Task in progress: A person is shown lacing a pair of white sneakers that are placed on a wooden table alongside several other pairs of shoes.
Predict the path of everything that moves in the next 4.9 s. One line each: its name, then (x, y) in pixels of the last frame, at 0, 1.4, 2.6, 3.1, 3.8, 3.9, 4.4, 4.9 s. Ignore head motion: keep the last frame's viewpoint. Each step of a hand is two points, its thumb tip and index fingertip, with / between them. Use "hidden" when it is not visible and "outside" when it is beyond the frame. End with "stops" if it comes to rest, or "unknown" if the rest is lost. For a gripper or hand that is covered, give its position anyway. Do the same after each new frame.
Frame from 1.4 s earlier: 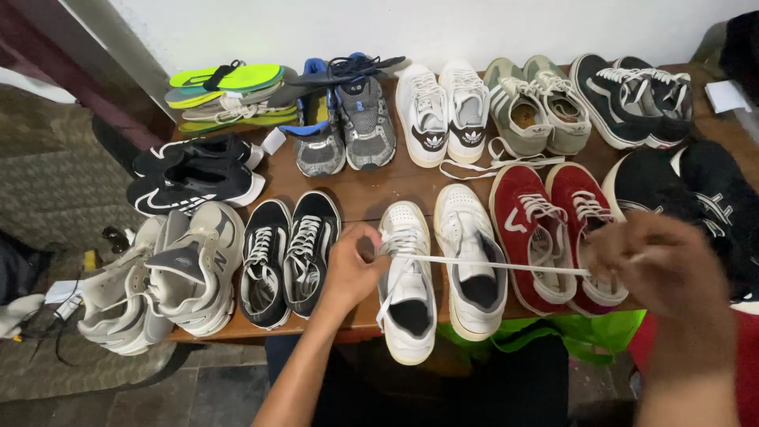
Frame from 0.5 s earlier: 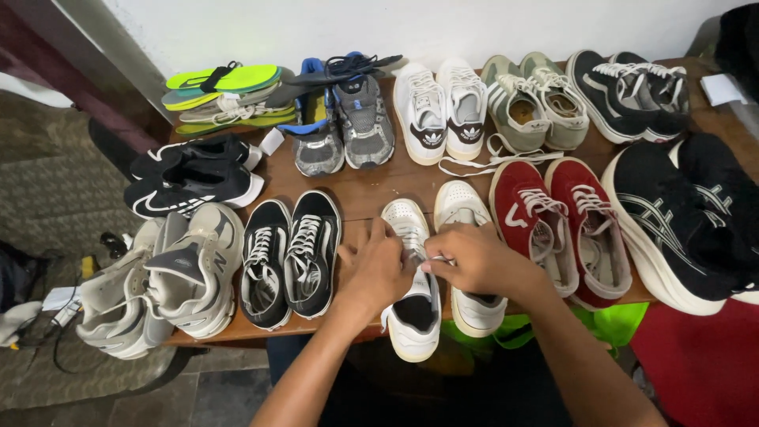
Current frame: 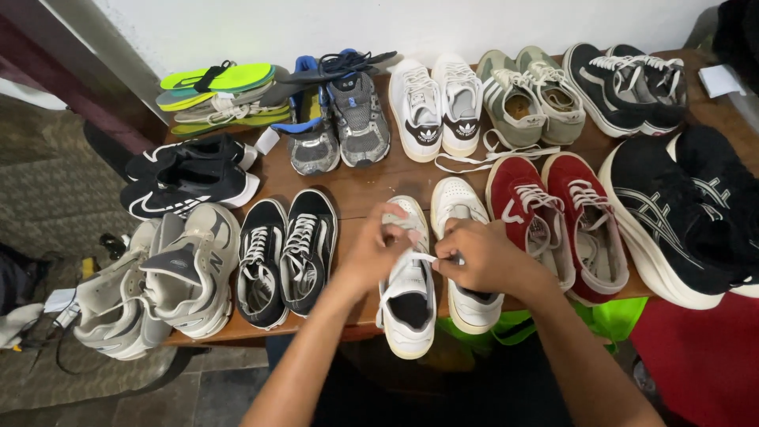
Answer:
white shoelace: (415, 248) (391, 229) (401, 236) (401, 237) (398, 245) (386, 248) (385, 249) (414, 242)
left hand: (414, 239)/(406, 218) (325, 197)/(341, 184) (405, 271)/(405, 258) (406, 270)/(409, 261) (375, 258)/(382, 253) (333, 256)/(340, 257) (350, 266)/(352, 267) (386, 248)/(386, 235)
right hand: (438, 263)/(463, 270) (441, 244)/(439, 255) (428, 249)/(423, 246) (421, 259)/(423, 251) (409, 270)/(422, 258) (411, 270)/(426, 260) (406, 258)/(407, 254) (476, 190)/(498, 186)

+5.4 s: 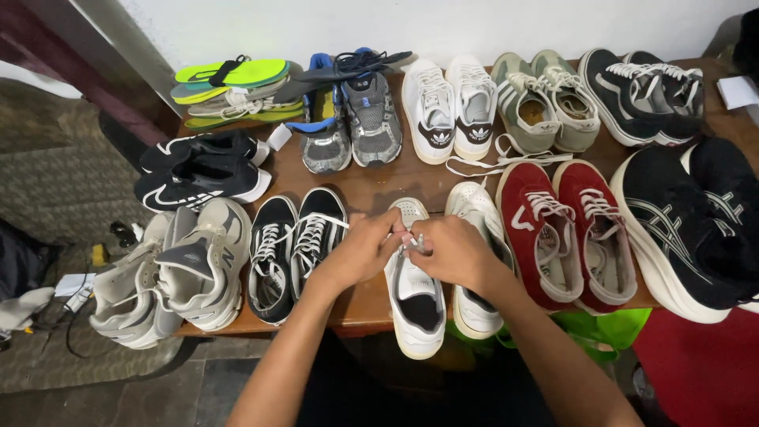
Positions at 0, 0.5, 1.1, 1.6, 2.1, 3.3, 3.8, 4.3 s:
white sneaker: (415, 280) (414, 281) (413, 280) (412, 258) stops
white shoelace: (413, 241) (402, 241) (406, 237) (402, 216) (413, 207) (406, 216) stops
left hand: (404, 241)/(398, 238) (398, 233)/(394, 249) (393, 230)/(407, 237) (374, 227)/(381, 238) (371, 250)/(377, 250) (397, 233)/(387, 236) (398, 234)/(387, 241) (405, 239)/(397, 230)
right hand: (413, 253)/(426, 249) (414, 251)/(417, 256) (413, 239)/(423, 242) (426, 209)/(429, 206) (440, 168)/(446, 172) (417, 247)/(411, 235) (412, 247)/(404, 234) (413, 236)/(406, 236)

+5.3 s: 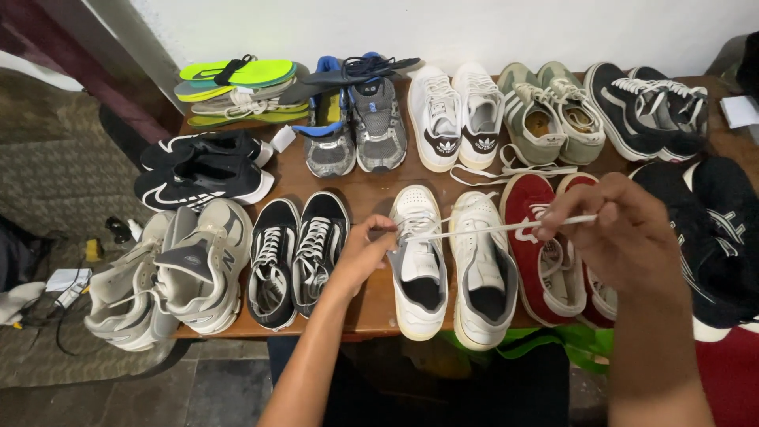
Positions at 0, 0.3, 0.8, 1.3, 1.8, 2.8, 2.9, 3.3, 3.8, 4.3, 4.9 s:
white shoelace: (457, 231) (454, 218) (395, 229) (414, 225) (426, 229) (416, 225) (417, 225) (416, 225) (413, 225) (415, 228) (378, 217)
left hand: (394, 237)/(398, 229) (418, 248)/(424, 237) (353, 200)/(347, 198) (391, 218)/(346, 165) (413, 267)/(414, 253) (406, 249)/(411, 245) (406, 249)/(411, 247) (408, 251)/(412, 248) (412, 259)/(408, 249) (415, 233)/(394, 230) (281, 152)/(273, 145)
right hand: (606, 211)/(587, 222) (577, 192)/(559, 192) (419, 247)/(420, 227) (441, 231)/(455, 239) (558, 180)/(534, 193) (441, 237)/(444, 238) (440, 236)/(443, 239) (435, 235)/(437, 235) (427, 236)/(425, 233) (420, 249)/(424, 240) (439, 264)/(432, 227)

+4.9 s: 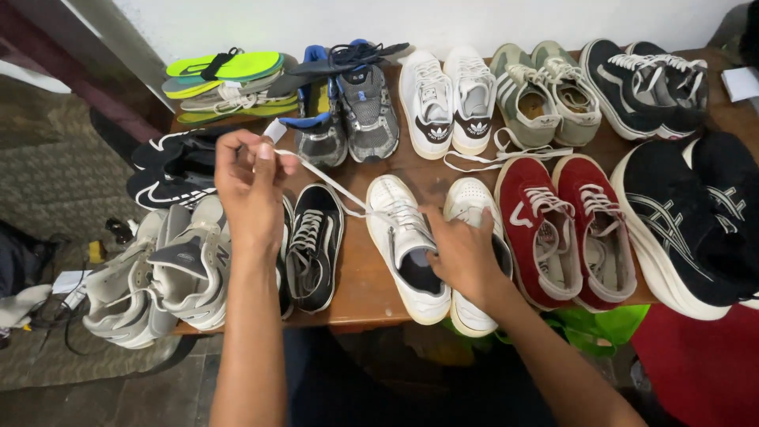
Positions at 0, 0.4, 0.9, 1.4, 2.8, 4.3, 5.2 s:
white shoelace: (365, 208) (394, 222) (406, 226) (403, 222) (410, 219) (406, 221) (411, 225)
left hand: (263, 146)/(254, 139) (385, 223)/(384, 204) (398, 242)/(399, 231) (392, 228)/(394, 229) (399, 226)/(402, 212) (383, 240)/(390, 238) (391, 235)/(402, 235)
right hand: (432, 253)/(424, 217) (421, 265)/(416, 218) (426, 245)/(413, 232) (421, 234)/(418, 231) (417, 203)/(411, 181) (418, 247)/(425, 259) (423, 250)/(420, 252)

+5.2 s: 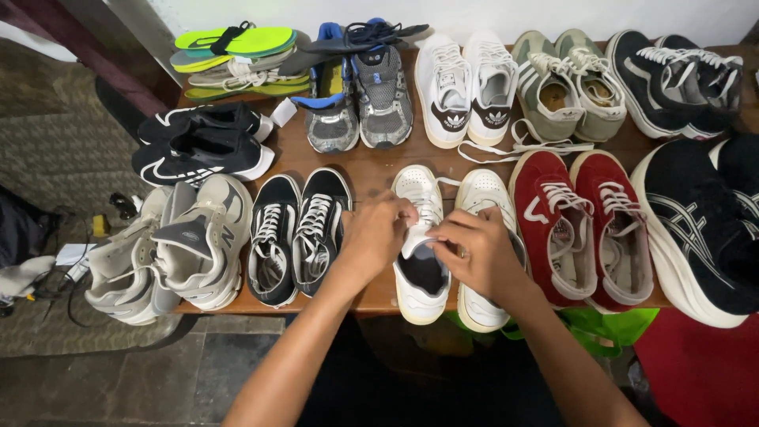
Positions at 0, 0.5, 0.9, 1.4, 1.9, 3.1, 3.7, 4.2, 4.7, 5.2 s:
white shoelace: (423, 215) (424, 218) (421, 210) (420, 210) (422, 211) (459, 207) (459, 213) (421, 213) (414, 213) (411, 214)
left hand: (402, 224)/(413, 224) (403, 237)/(412, 231) (408, 251)/(414, 232) (408, 250)/(411, 235) (407, 245)/(414, 231) (407, 256)/(397, 208) (406, 258)/(412, 210) (424, 217)/(422, 197) (386, 208)/(390, 188) (377, 231)/(357, 235)
right hand: (436, 241)/(433, 243) (433, 243)/(431, 243) (426, 243)/(429, 244) (438, 232)/(438, 223) (439, 234)/(436, 234) (593, 149)/(595, 152) (575, 183)/(571, 189) (428, 214)/(428, 211) (434, 226)/(436, 225) (450, 216)/(450, 222)

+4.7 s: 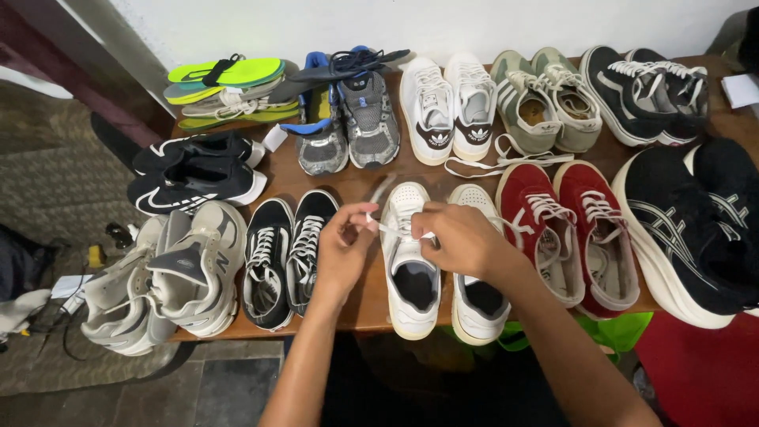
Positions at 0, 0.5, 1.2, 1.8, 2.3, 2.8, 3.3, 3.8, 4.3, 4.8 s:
white shoelace: (402, 230) (399, 231) (408, 230) (407, 226) (408, 222) (408, 230) (431, 224) stops
left hand: (375, 226)/(377, 207) (367, 250)/(348, 254) (396, 247)/(404, 242) (392, 244)/(398, 237) (403, 238)/(395, 232) (404, 250)/(391, 239) (435, 251)/(421, 255) (417, 257)/(415, 249) stops
right hand: (422, 242)/(424, 241) (437, 231)/(438, 237) (416, 239)/(416, 242) (415, 238)/(416, 243) (415, 232)/(414, 239) (432, 233)/(455, 243) (473, 186)/(476, 226) (445, 216)/(442, 209) (438, 246)/(435, 236) (443, 243)/(446, 238)

